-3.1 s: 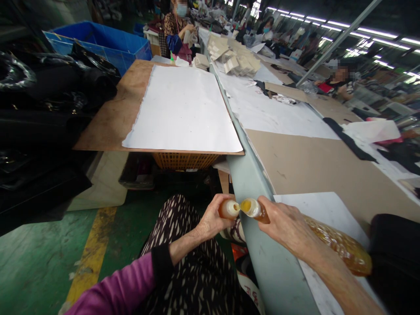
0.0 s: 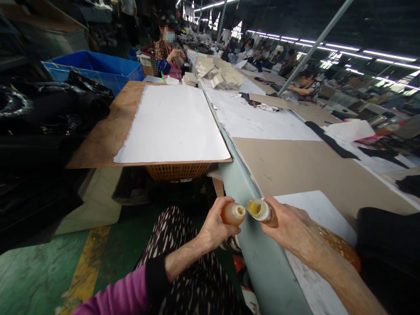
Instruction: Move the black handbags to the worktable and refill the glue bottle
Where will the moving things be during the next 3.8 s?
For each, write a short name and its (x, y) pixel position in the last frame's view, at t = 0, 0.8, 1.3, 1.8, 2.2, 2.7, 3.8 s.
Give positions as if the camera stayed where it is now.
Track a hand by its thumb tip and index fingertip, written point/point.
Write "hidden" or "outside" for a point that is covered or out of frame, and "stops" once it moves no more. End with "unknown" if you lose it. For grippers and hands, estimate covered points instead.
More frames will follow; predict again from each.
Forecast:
small translucent glue bottle: (232, 214) (234, 214) (238, 213) (239, 211) (234, 207) (233, 202) (306, 208)
large plastic bottle of amber glue: (314, 237) (316, 237) (320, 238) (318, 238) (314, 237) (313, 236) (394, 249)
left hand: (241, 232)/(234, 203) (243, 233)/(236, 204) (247, 232)/(239, 201) (246, 230)/(243, 200) (235, 222)/(237, 196) (231, 215)/(235, 192) (305, 226)/(294, 198)
right hand: (269, 218)/(268, 215) (271, 220)/(270, 215) (273, 219)/(274, 215) (272, 217)/(272, 215) (269, 218)/(267, 213) (269, 219)/(263, 215) outside

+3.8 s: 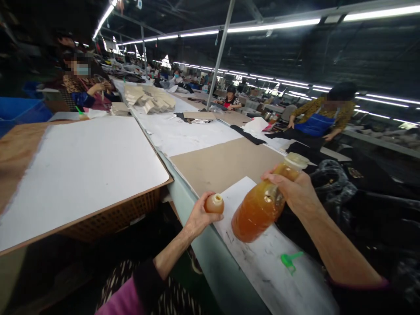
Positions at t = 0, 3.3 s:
small translucent glue bottle: (214, 205) (227, 201)
large plastic bottle of amber glue: (261, 208) (270, 207)
left hand: (224, 218)/(216, 196) (298, 192)/(291, 177)
right hand: (267, 174)/(270, 171) (318, 170)/(309, 146)

